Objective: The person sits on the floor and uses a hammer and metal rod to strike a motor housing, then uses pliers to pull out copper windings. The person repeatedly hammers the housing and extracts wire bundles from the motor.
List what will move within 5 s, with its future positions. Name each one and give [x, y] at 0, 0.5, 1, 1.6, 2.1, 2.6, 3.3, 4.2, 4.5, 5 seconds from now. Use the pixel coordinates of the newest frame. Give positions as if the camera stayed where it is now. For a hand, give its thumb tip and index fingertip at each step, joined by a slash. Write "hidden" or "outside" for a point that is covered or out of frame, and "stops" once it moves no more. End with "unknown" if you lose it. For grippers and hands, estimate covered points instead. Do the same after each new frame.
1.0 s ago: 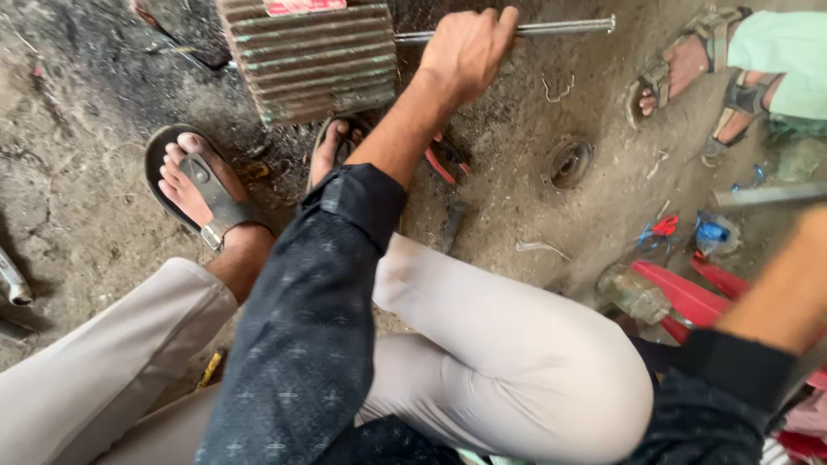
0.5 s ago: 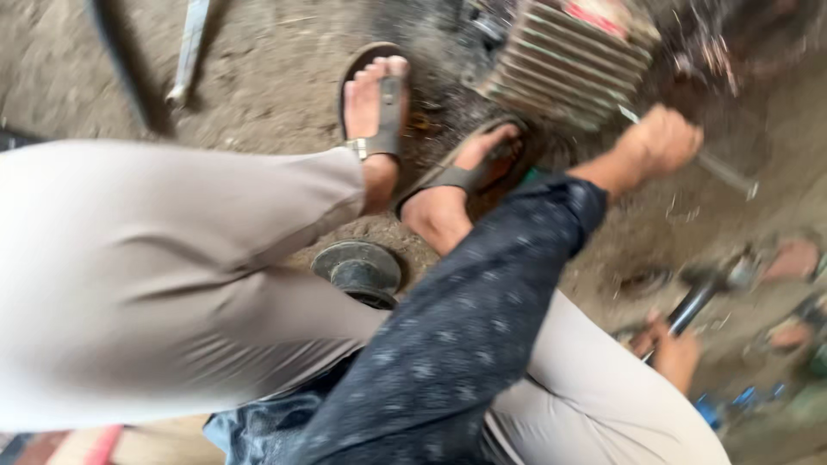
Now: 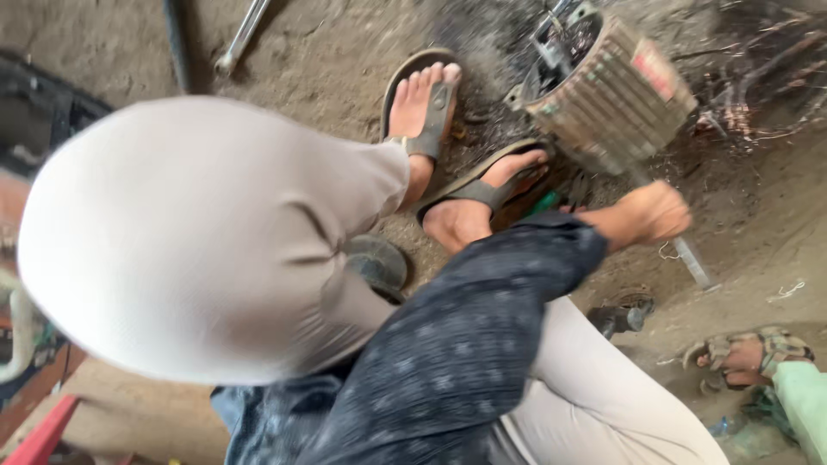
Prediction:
long steel rod: [677, 243] [627, 254] [620, 263] [622, 255] [655, 243] [674, 240] [698, 224] [691, 226] [726, 213] [717, 210]
hammer with black handle: [610, 323] [606, 355] [639, 435] [646, 442] [648, 337] hidden hidden [736, 306] [765, 406] [716, 307]
left hand: [674, 225]/[661, 226] [617, 271]/[619, 247] [610, 253]/[605, 248] [611, 243]/[615, 241] [643, 232]/[644, 233] [670, 229]/[668, 230] [689, 209]/[694, 207] [697, 204]/[689, 212] [720, 201]/[711, 203] [711, 194]/[707, 196]
right hand: [618, 331]/[615, 342] [587, 361]/[580, 366] [624, 418]/[618, 424] [634, 430]/[626, 439] [621, 342]/[617, 351] [800, 440]/[796, 445] outside [705, 328]/[724, 329] [733, 403]/[745, 407] [691, 332]/[697, 330]

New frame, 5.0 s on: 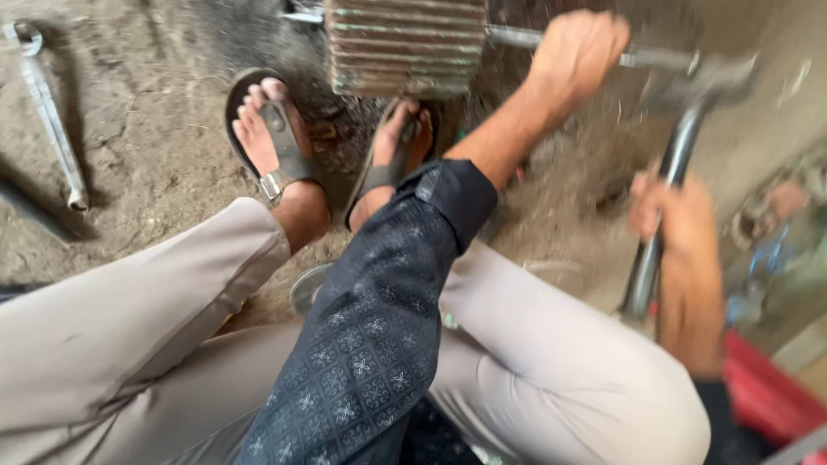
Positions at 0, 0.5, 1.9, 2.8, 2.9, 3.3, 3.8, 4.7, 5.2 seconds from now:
long steel rod: [625, 56] [619, 51] [589, 98] [597, 77] [599, 72] [591, 84] [597, 93] [569, 102] [583, 81]
hammer with black handle: [680, 152] hidden [651, 218] [625, 213] [636, 211] [626, 166] [692, 228] [603, 175] [678, 221]
left hand: [611, 41]/[608, 45] [596, 40]/[600, 43] [583, 92]/[578, 97] [575, 88]/[578, 84] [573, 83]/[576, 81] [563, 82]/[576, 73] [577, 89]/[582, 81] [550, 99]/[559, 89] [551, 81]/[566, 71]

